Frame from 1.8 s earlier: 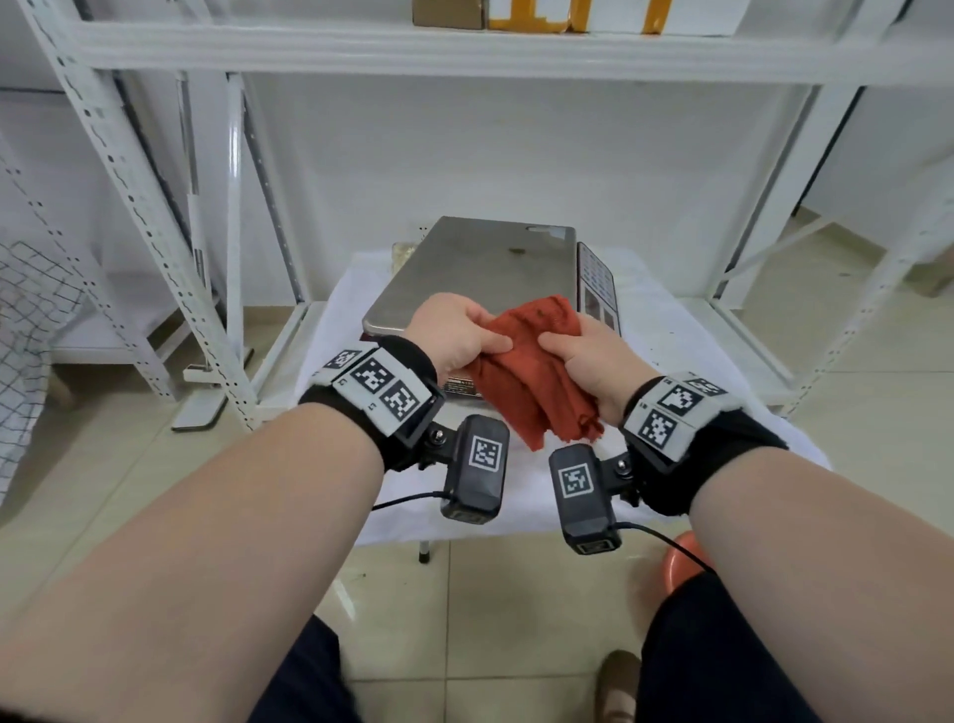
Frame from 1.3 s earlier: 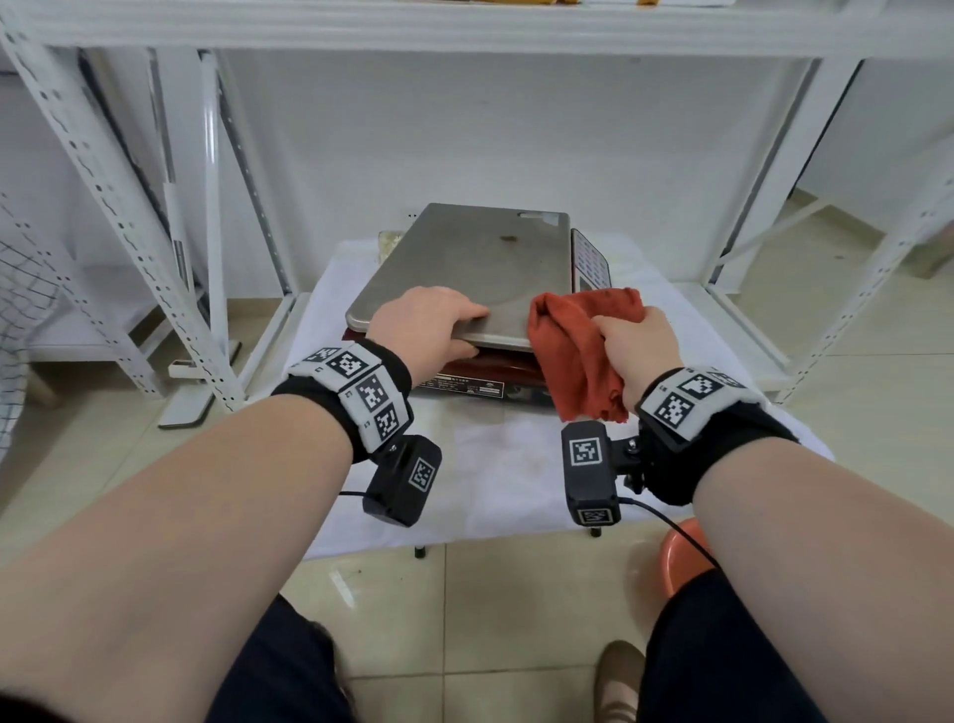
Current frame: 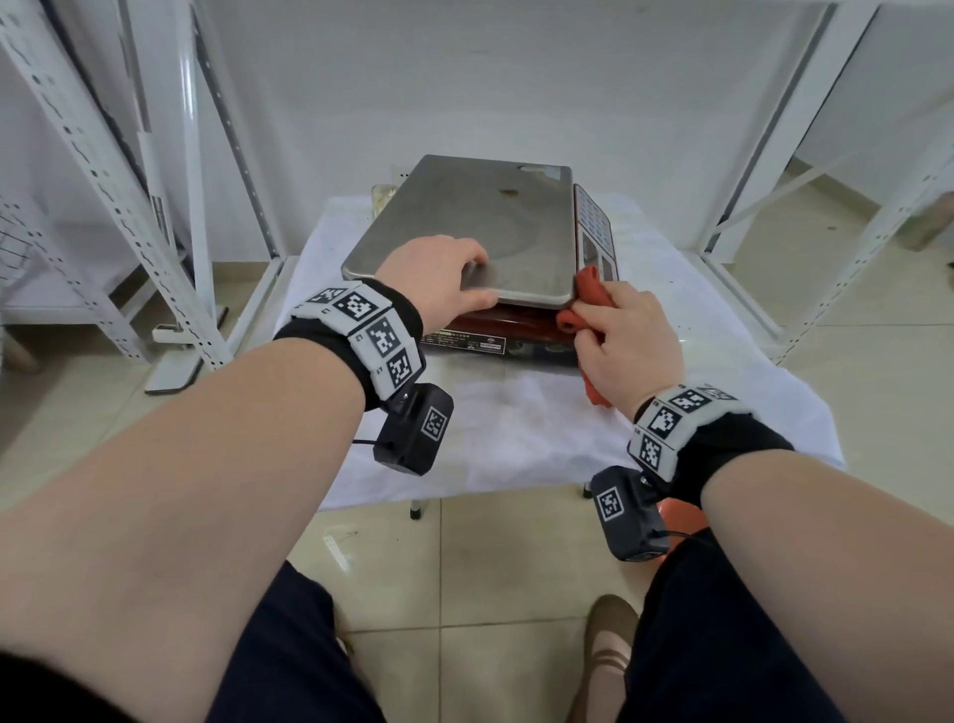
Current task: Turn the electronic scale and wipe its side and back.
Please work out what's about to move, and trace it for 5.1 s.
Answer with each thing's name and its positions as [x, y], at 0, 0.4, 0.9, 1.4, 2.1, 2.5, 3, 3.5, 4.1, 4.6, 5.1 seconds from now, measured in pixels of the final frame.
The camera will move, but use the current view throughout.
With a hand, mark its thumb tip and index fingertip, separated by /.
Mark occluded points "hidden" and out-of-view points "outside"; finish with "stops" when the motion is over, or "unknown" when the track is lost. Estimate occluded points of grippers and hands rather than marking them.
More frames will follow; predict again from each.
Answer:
red cloth: [587, 306] [571, 317] [526, 367] [408, 340] [364, 311] [406, 316] [435, 320] [490, 326] [478, 347] [374, 335] [383, 333]
left hand: [496, 294]/[482, 260] [496, 292]/[478, 255] [514, 280]/[505, 279] [398, 309]/[411, 285] [369, 318]/[375, 317] [465, 332]/[470, 333] [485, 342]/[491, 323] [547, 348]/[561, 309] [477, 384]/[489, 344] [363, 325]/[323, 294] [372, 328]/[335, 294]
right hand: [584, 326]/[561, 313] [563, 344]/[556, 338] [536, 320]/[511, 308] [453, 255]/[443, 225] [511, 265]/[536, 230] [516, 254]/[532, 230] [533, 250]/[540, 229] [539, 246]/[546, 238] [551, 245]/[538, 254] [519, 273]/[519, 257] [515, 276]/[516, 271]

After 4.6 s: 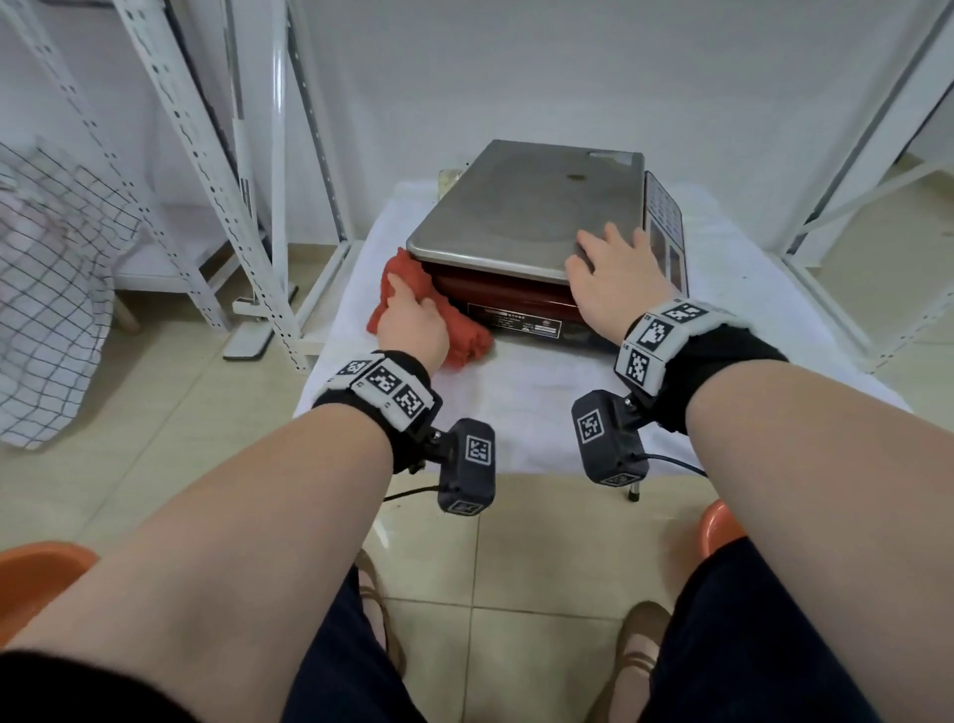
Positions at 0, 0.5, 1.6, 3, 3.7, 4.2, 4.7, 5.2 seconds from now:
red cloth: [432, 310] [441, 309] [501, 321] [596, 364] [610, 359] [747, 345] [655, 354] [633, 354]
left hand: [423, 299]/[388, 268] [431, 303]/[399, 269] [498, 322]/[481, 311] [576, 361]/[582, 347] [568, 346]/[612, 315] [571, 292]/[588, 261] [562, 295]/[601, 257] [549, 299]/[598, 253]
right hand: [581, 254]/[582, 240] [576, 258]/[578, 254] [576, 258]/[575, 253] [656, 301]/[650, 279] [642, 313]/[618, 322] [757, 284]/[763, 289] [650, 331]/[647, 289] [629, 341]/[641, 307]

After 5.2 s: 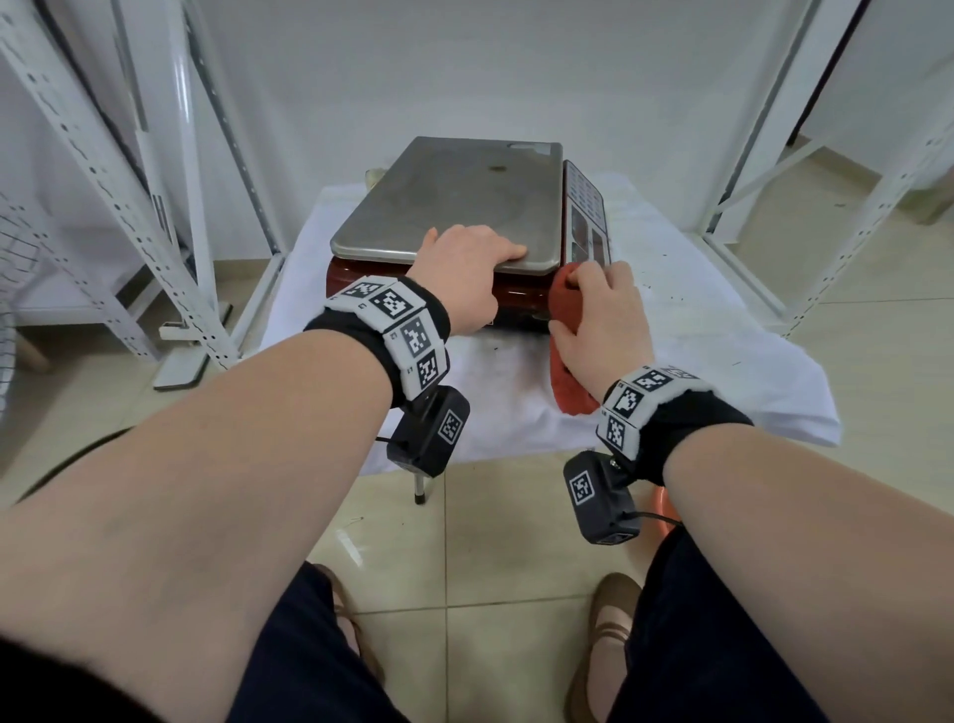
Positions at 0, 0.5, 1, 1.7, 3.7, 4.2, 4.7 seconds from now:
red cloth: [565, 335] [532, 313] [521, 315] [632, 337] hidden hidden [304, 314]
left hand: [479, 290]/[522, 241] [481, 289]/[521, 243] [486, 286]/[522, 246] [478, 286]/[520, 243] [382, 250]/[425, 237] [290, 273]/[333, 254] [230, 281]/[274, 262]
right hand: [559, 323]/[567, 290] [538, 338]/[530, 331] [521, 337]/[508, 328] [569, 351]/[554, 337] unknown

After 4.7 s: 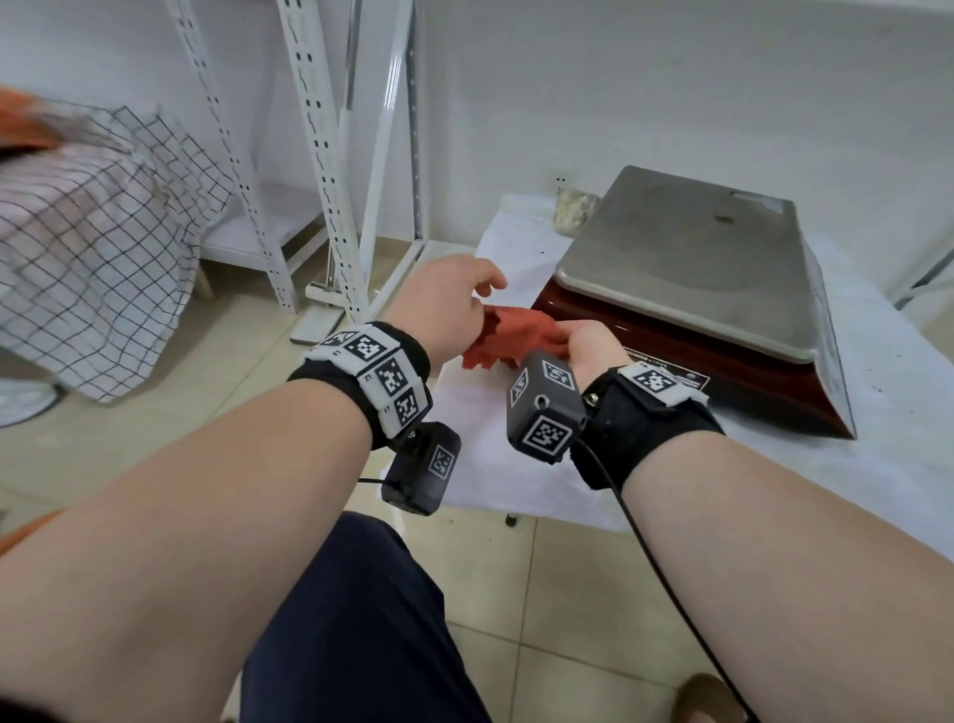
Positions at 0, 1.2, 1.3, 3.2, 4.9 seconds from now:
red cloth: [511, 335] [681, 384] [699, 377] [841, 315] [838, 344]
electronic scale with steel pan: [696, 285] [696, 285] [696, 285] [684, 277] [660, 284]
left hand: [460, 291]/[499, 279] [632, 314]/[671, 300] [654, 318]/[690, 306] [600, 225]/[602, 250] [577, 220]/[551, 243]
right hand: [538, 334]/[516, 333] [691, 337]/[666, 333] [710, 330]/[695, 328] [836, 312]/[842, 305] [871, 329]/[857, 329]

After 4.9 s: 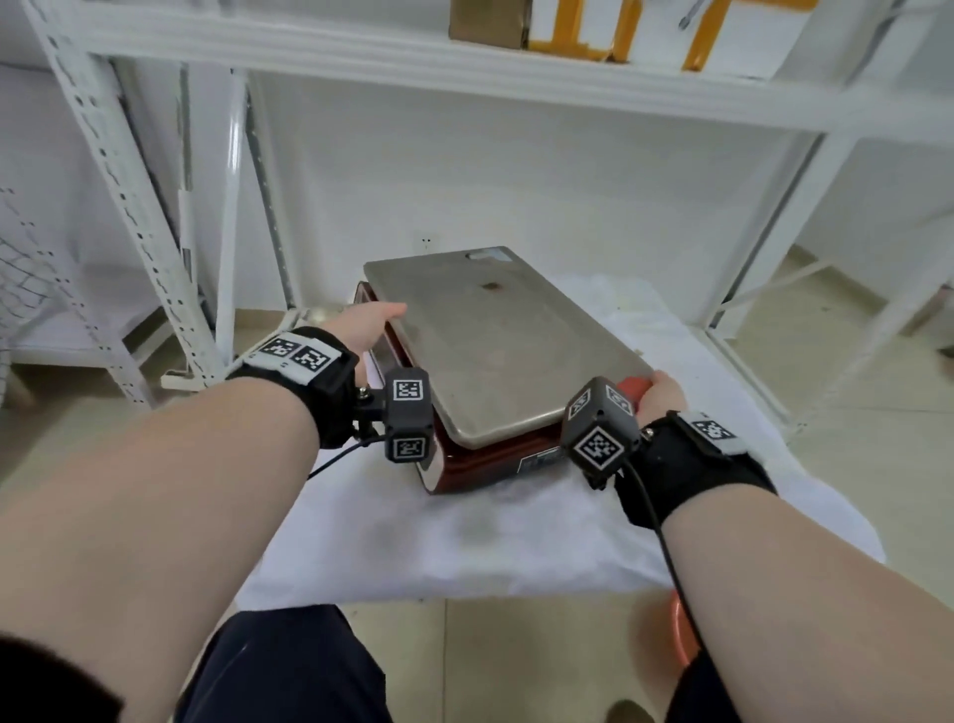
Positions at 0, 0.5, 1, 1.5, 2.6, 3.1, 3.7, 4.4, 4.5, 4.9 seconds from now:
red cloth: [634, 391] [635, 381] [702, 351] [662, 331] [373, 344] [397, 319] [418, 331] [490, 369] [515, 384] [514, 380]
electronic scale with steel pan: [492, 353] [495, 355] [542, 346] [532, 342] [545, 340] stops
left hand: [405, 305]/[391, 324] [425, 327]/[423, 336] [511, 339]/[500, 350] [493, 349]/[493, 359] [363, 326]/[371, 337] [396, 346]/[402, 346] [405, 361]/[415, 345] [479, 379]/[484, 376] [503, 395]/[513, 387] [500, 395]/[519, 375]
right hand: [655, 373]/[640, 378] [639, 345]/[625, 358] [695, 340]/[712, 343] [645, 311]/[653, 279] [535, 346]/[540, 330] [526, 344]/[530, 335] [527, 349]/[532, 337] [534, 347]/[533, 335] [533, 347]/[532, 336] [546, 340]/[537, 351]

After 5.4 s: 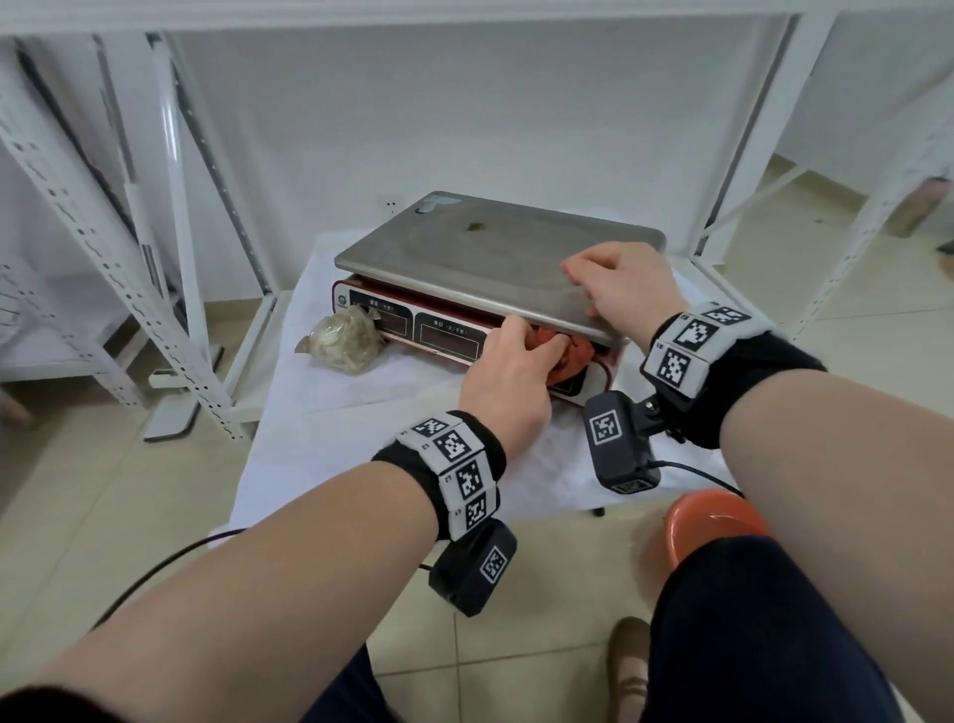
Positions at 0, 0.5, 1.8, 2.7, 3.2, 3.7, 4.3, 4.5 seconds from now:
red cloth: [566, 355] [637, 396] [392, 327] [448, 348] [400, 337] [414, 370] [423, 372] [431, 357]
left hand: [550, 365]/[567, 335] [633, 428]/[646, 419] [382, 332]/[382, 292] [440, 361]/[456, 341] [397, 344]/[394, 341] [399, 350]/[411, 358] [404, 355]/[403, 352] [429, 340]/[406, 322]
right hand: [567, 260]/[559, 275] [622, 270]/[609, 293] [523, 286]/[516, 278] [519, 294]/[513, 292] stops

